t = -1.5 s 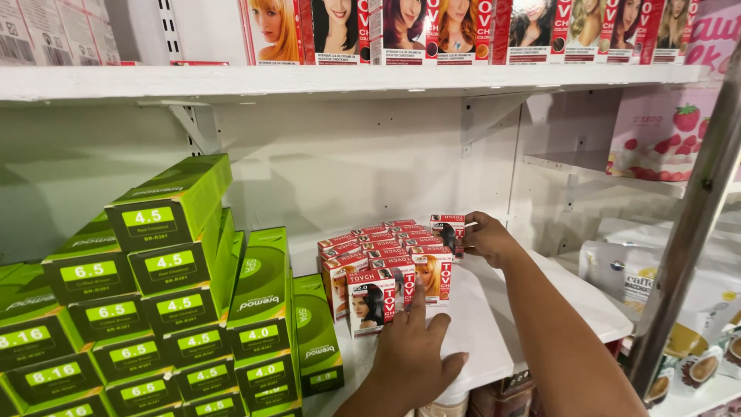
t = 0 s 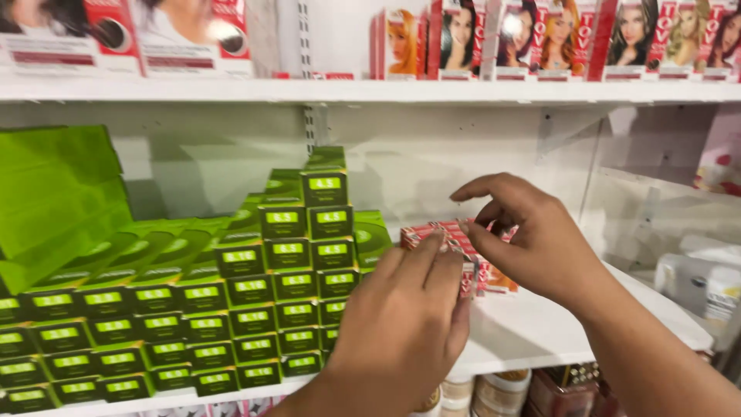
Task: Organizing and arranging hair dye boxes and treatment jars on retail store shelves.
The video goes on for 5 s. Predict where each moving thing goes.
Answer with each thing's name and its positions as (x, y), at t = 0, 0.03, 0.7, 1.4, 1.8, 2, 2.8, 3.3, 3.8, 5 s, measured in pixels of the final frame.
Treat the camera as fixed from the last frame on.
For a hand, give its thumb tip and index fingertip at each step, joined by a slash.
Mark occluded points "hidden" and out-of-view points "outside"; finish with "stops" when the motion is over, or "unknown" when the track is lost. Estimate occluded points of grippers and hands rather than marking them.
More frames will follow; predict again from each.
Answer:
bunch of red orange-shade hair dye boxes: (397, 44) (397, 44) (397, 44) (397, 44) (390, 55) (389, 56) (366, 49) (348, 11) (429, 26) (534, 302)
left hand: (462, 306)/(451, 254) (452, 293)/(443, 242) (364, 38)/(348, 3) (386, 62)/(367, 3) (401, 47)/(369, 19) (402, 42)/(375, 26) (387, 37)/(359, 36) (352, 22)/outside (417, 91)/outside (524, 370)/(491, 293)
right hand: (471, 233)/(458, 203) (463, 222)/(453, 191) (449, 50)/(436, 24) (428, 65)/outside (432, 61)/outside (434, 59)/outside (425, 62)/outside (404, 65)/outside (406, 107)/outside (533, 339)/(534, 263)

